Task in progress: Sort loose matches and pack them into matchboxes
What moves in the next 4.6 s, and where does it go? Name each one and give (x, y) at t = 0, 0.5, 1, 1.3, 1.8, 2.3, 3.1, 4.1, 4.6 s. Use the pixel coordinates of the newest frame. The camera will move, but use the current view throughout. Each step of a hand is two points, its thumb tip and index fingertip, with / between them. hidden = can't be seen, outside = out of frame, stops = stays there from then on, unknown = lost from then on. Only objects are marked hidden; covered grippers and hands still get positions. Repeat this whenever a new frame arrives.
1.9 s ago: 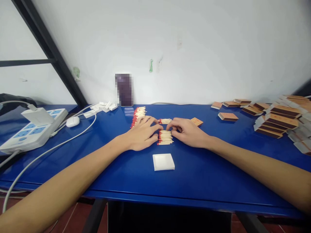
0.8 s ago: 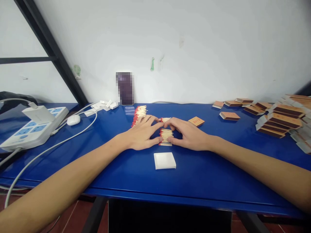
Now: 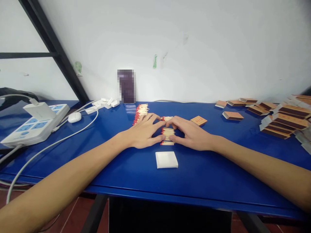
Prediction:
left hand: (167, 137)/(168, 126) (163, 133)/(167, 126) (164, 133)/(168, 126) (164, 133)/(168, 126) (163, 133)/(168, 126) (162, 132)/(168, 125) (161, 129)/(164, 119) (163, 131)/(164, 122) (163, 130)/(164, 123)
right hand: (169, 137)/(167, 129) (168, 138)/(165, 129) (168, 136)/(166, 129) (168, 136)/(166, 128) (169, 134)/(167, 129) (169, 135)/(167, 126) (173, 123)/(168, 121) (172, 126)/(166, 125) (173, 126)/(166, 126)

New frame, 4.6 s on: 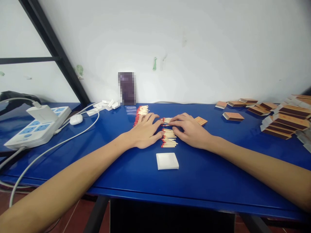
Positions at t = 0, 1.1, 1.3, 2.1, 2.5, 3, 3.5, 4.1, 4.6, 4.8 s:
left hand: (163, 132)/(164, 124) (164, 133)/(165, 123) (164, 134)/(165, 122) (162, 132)/(163, 126) (164, 132)/(167, 128) (165, 129)/(170, 125) (169, 141)/(172, 129) (162, 130)/(170, 129) (160, 127)/(164, 129) (163, 134)/(167, 130)
right hand: (173, 127)/(166, 127) (174, 126)/(166, 127) (174, 126)/(167, 124) (180, 123)/(169, 122) (179, 121)/(174, 121) (185, 129)/(183, 130) (188, 129)/(185, 132) (167, 118)/(168, 121) (172, 143)/(164, 126) (171, 149)/(164, 127)

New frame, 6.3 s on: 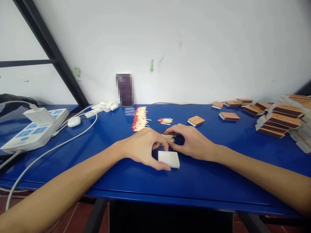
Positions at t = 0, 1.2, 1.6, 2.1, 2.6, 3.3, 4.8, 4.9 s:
bunch of red-tipped matches: (168, 138) (167, 140) (167, 140) (166, 139) (166, 140) (167, 140) (168, 156) (168, 156)
left hand: (170, 171)/(165, 155) (167, 147)/(167, 137) (168, 144)/(167, 140) (166, 142)/(165, 141) (163, 143)/(165, 142) (162, 142)/(165, 141) (164, 164)/(166, 154) (165, 166)/(167, 153)
right hand: (168, 142)/(164, 136) (168, 141)/(165, 139) (168, 141)/(167, 143) (168, 141)/(167, 143) (168, 142)/(167, 145) (169, 141)/(169, 143) (173, 157)/(173, 162) (175, 157)/(172, 161)

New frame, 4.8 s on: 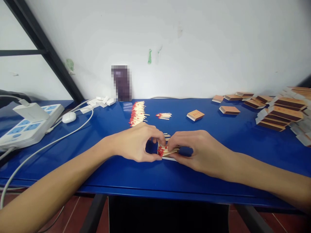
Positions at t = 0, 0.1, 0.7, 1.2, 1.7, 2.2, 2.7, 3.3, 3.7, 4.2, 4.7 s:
left hand: (161, 159)/(164, 149) (162, 161)/(164, 148) (168, 165)/(166, 151) (166, 156)/(163, 151) (165, 151)/(164, 150) (164, 143)/(177, 143) (161, 143)/(166, 139) (163, 147)/(161, 144) (166, 150)/(159, 145) (166, 160)/(159, 146) (168, 162)/(159, 146)
right hand: (171, 152)/(170, 157) (173, 152)/(169, 156) (172, 152)/(169, 155) (175, 153)/(166, 155) (175, 178)/(177, 171) (189, 153)/(190, 157) (176, 148)/(177, 149) (170, 154)/(172, 149) (172, 148)/(174, 149) (174, 149)/(176, 150) (174, 146)/(176, 149)

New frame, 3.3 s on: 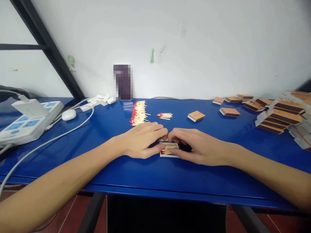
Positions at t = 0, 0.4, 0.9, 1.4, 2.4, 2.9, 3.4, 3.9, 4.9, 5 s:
left hand: (164, 147)/(162, 144) (167, 150)/(159, 145) (167, 160)/(160, 146) (168, 161)/(159, 146) (169, 164)/(159, 148) (163, 151)/(158, 150) (163, 150)/(157, 150) (167, 152)/(158, 149) (162, 136)/(160, 138) (162, 136)/(160, 138)
right hand: (172, 153)/(173, 149) (173, 147)/(175, 149) (175, 149)/(177, 150) (175, 146)/(177, 149) (175, 147)/(179, 150) (171, 146)/(178, 150) (171, 147)/(179, 151) (171, 143)/(178, 150) (167, 137)/(167, 139) (167, 137)/(167, 140)

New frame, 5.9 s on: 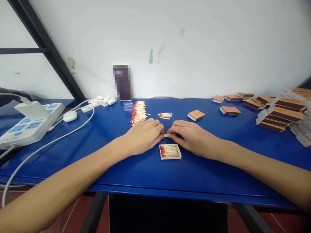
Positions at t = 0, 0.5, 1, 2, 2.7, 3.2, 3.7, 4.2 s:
left hand: (165, 136)/(159, 135) (160, 135)/(156, 136) (160, 135)/(156, 137) (168, 163)/(157, 149) stops
right hand: (169, 136)/(169, 139) (180, 148)/(179, 154) (179, 148)/(178, 154) (177, 155)/(174, 149) (174, 150)/(177, 148) (171, 150)/(176, 149) (170, 148)/(175, 148) (168, 148)/(176, 147)

